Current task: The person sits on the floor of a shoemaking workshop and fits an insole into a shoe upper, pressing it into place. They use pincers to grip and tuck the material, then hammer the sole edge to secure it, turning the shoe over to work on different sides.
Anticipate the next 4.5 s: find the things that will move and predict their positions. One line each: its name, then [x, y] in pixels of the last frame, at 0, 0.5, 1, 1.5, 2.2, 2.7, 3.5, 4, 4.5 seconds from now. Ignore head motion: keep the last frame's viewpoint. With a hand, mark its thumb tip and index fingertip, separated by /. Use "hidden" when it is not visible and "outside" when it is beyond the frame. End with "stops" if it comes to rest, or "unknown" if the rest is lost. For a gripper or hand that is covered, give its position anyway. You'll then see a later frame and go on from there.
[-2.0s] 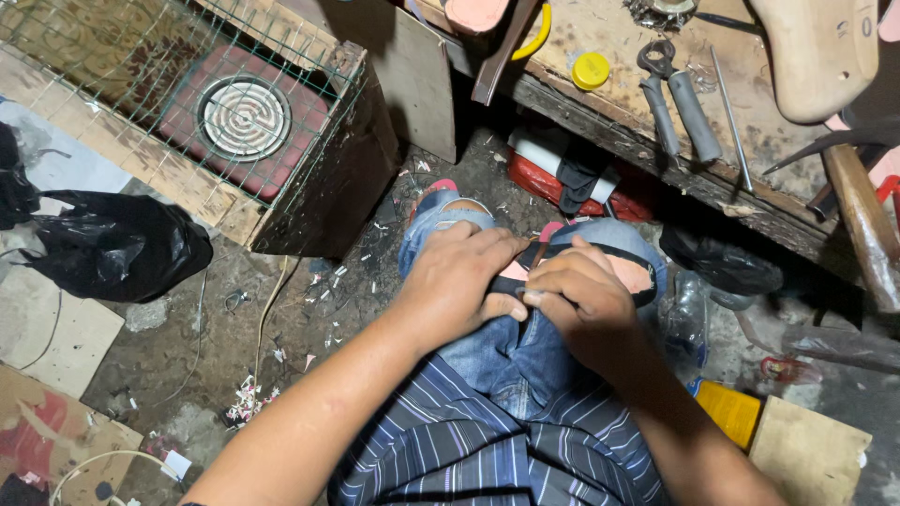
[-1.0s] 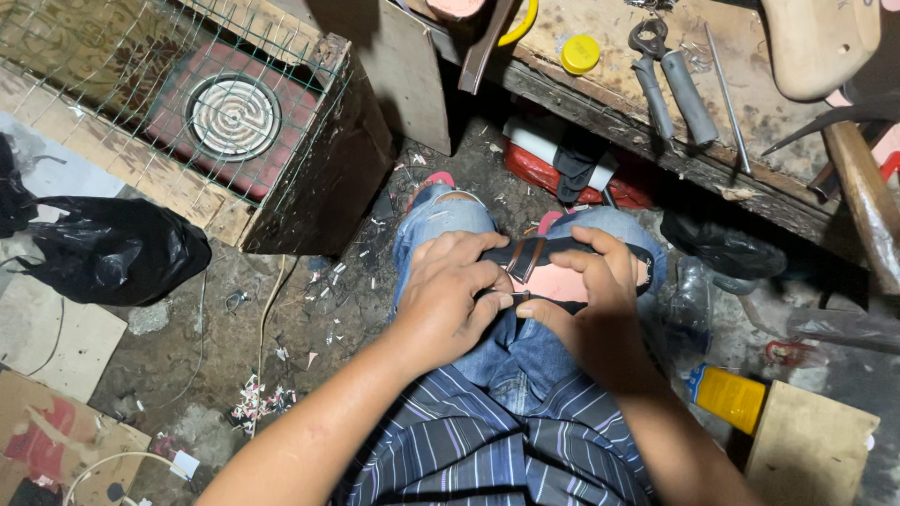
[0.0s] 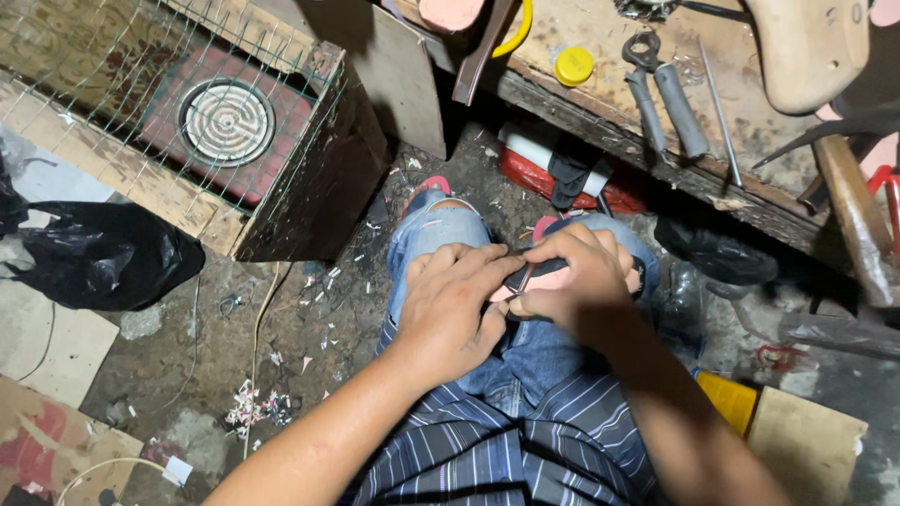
black shoe with brown strap on a last: [541, 277] [547, 290] [545, 280] [537, 278] [527, 289] [521, 262] [529, 297] [544, 290] [564, 256]
wooden-handled hammer: [849, 194] [846, 177] [721, 284] [674, 352] [654, 329] [623, 308] [632, 299] [763, 287] [899, 208]
left hand: [498, 313]/[516, 259] [515, 323]/[513, 267] [519, 315]/[509, 254] [519, 309]/[485, 231] [477, 281]/[451, 236] [453, 218]/[451, 218] [485, 339]/[472, 274] [497, 338]/[489, 275] [532, 310]/[545, 241]
right hand: [518, 310]/[534, 263] [748, 230]/[794, 196] [703, 339]/[720, 296] [603, 382]/[616, 356] [653, 390]/[682, 331] [619, 358]/[655, 294] [645, 354]/[663, 289] [734, 342]/[777, 292] [843, 262]/outside

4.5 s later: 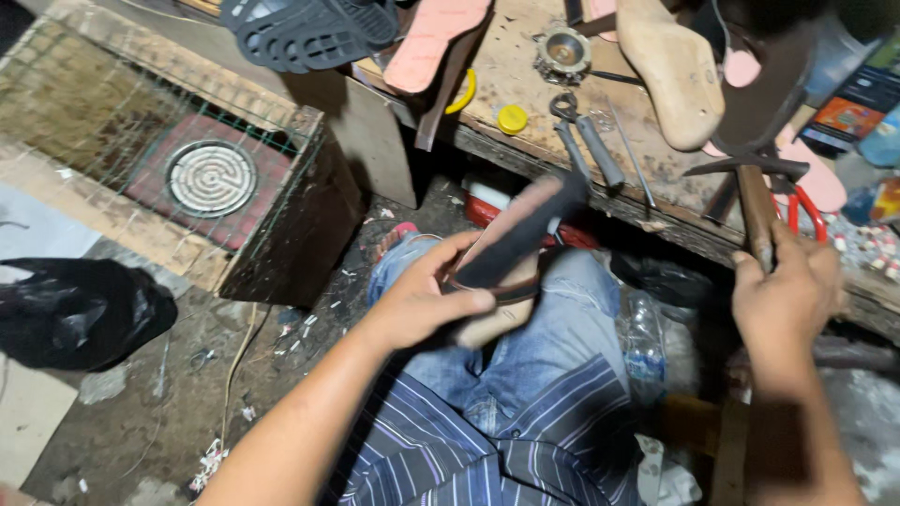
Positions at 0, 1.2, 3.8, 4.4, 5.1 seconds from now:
black shoe with brown strap on a last: [509, 257] [479, 250] hidden hidden hidden
bare wooden shoe last: [672, 67] [672, 67] [672, 67] [664, 58] [526, 288]
left hand: [485, 300]/[495, 249] [465, 301]/[483, 260] outside [402, 296]/[404, 285] [462, 314]/[481, 247]
right hand: [738, 260]/[772, 233] [496, 381]/[500, 313] [562, 288]/[572, 282] [684, 83]/[714, 80] [566, 325]/[565, 329]

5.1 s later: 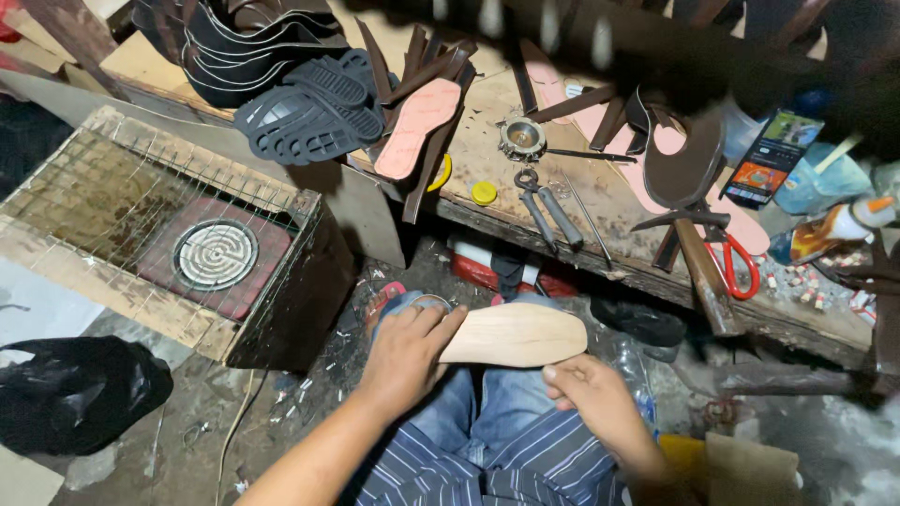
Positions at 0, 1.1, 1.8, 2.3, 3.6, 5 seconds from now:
bare wooden shoe last: [506, 337] [482, 355] [484, 337] [474, 339] [452, 328] [480, 327]
pink insole: [418, 126] [515, 221] [505, 320] [482, 327] [453, 352] [482, 316]
left hand: [450, 364]/[462, 304] [417, 281]/[424, 280] [432, 360]/[415, 307] [427, 363]/[415, 308] [380, 362]/[383, 331] [427, 340]/[417, 296]
right hand: [545, 369]/[546, 374] [566, 332]/[592, 285] [484, 344]/[473, 294] [462, 355]/[443, 309] [543, 346]/[542, 332] [463, 341]/[454, 295]

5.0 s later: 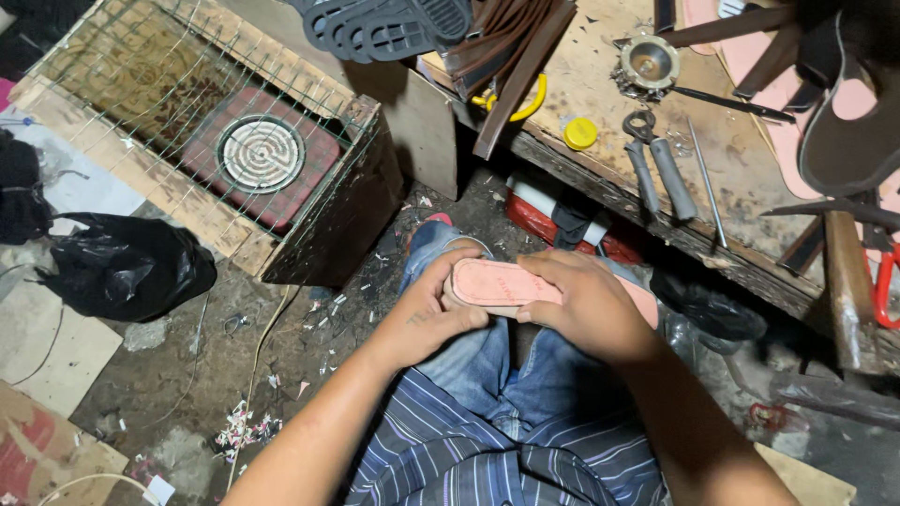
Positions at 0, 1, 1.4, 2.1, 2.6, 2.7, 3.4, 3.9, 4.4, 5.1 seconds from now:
grey-handled pincers: [654, 162] [654, 162] [650, 163] [767, 175] [793, 190] stops
right hand: [524, 317]/[523, 261] [516, 323]/[518, 268] [634, 214]/[668, 181] [826, 185]/[826, 195] [712, 169]/[697, 156] [708, 158]/[694, 143] [675, 129]/[686, 132] [687, 145]/[688, 139] [717, 122]/[715, 112] [713, 132]/[711, 121]

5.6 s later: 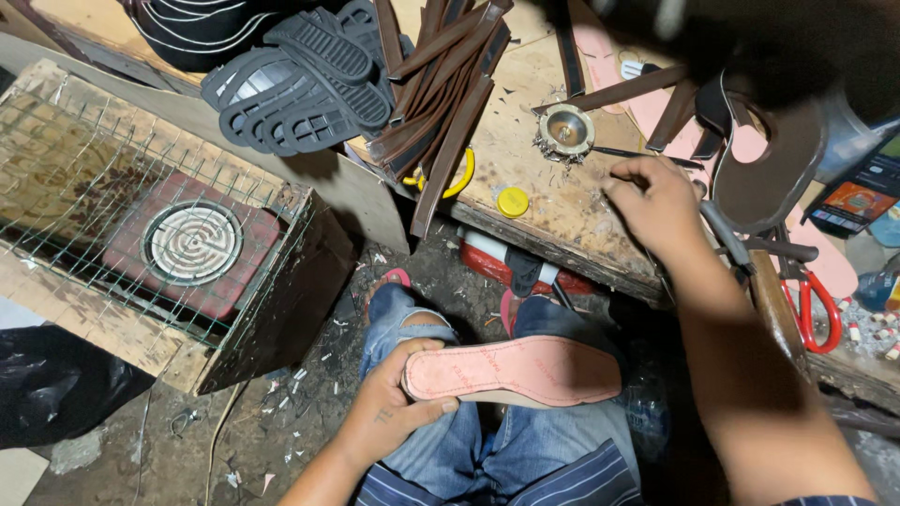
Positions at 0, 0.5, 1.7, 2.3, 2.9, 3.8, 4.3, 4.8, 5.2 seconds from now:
right hand: [607, 186]/[618, 172] [565, 174]/[591, 132] [595, 124]/[585, 122] [604, 114]/[594, 108] [573, 149]/[590, 115] [575, 153]/[580, 128] [577, 148]/[577, 130] [534, 141]/[548, 128] [564, 130]/[566, 132]

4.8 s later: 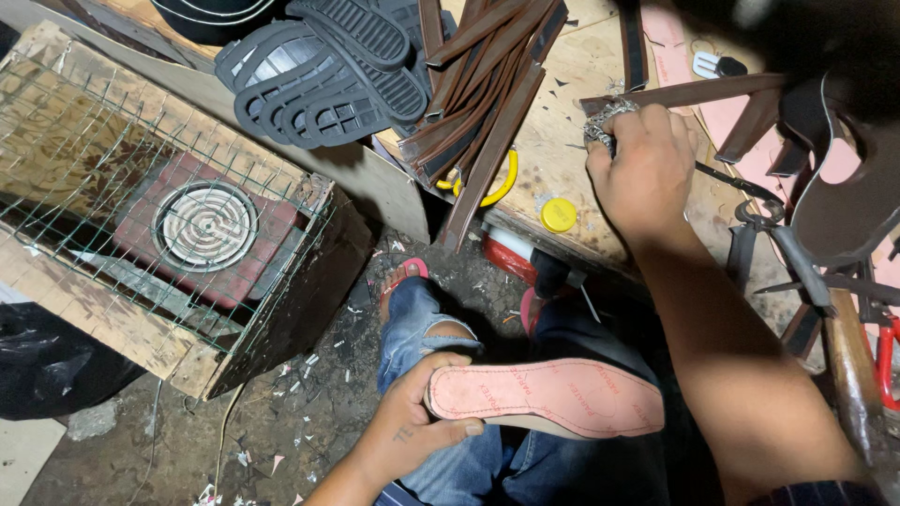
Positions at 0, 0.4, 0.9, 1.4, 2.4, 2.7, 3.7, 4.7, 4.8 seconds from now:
bare wooden shoe last: [537, 419] [538, 421] [540, 421] [543, 423] [540, 422] [540, 422] [542, 440] [527, 482] [527, 482]
pink insole: [546, 395] [546, 397] [548, 398] [552, 397] [551, 396] [551, 397] [550, 414] [544, 476] [543, 475]
left hand: [477, 430]/[470, 366] [479, 430]/[469, 366] [480, 433]/[470, 368] [481, 432]/[472, 366] [481, 432]/[471, 366] [481, 431]/[471, 366] [481, 450]/[473, 381] [469, 502]/[464, 421] [469, 500]/[465, 419]
right hand: [591, 148]/[610, 134] [631, 140]/[633, 143] [633, 216]/[635, 209] [651, 243]/[659, 227] [620, 219]/[624, 212] [620, 209]/[625, 203] [627, 279]/[617, 265] [461, 449]/[470, 417] [461, 447]/[473, 418]

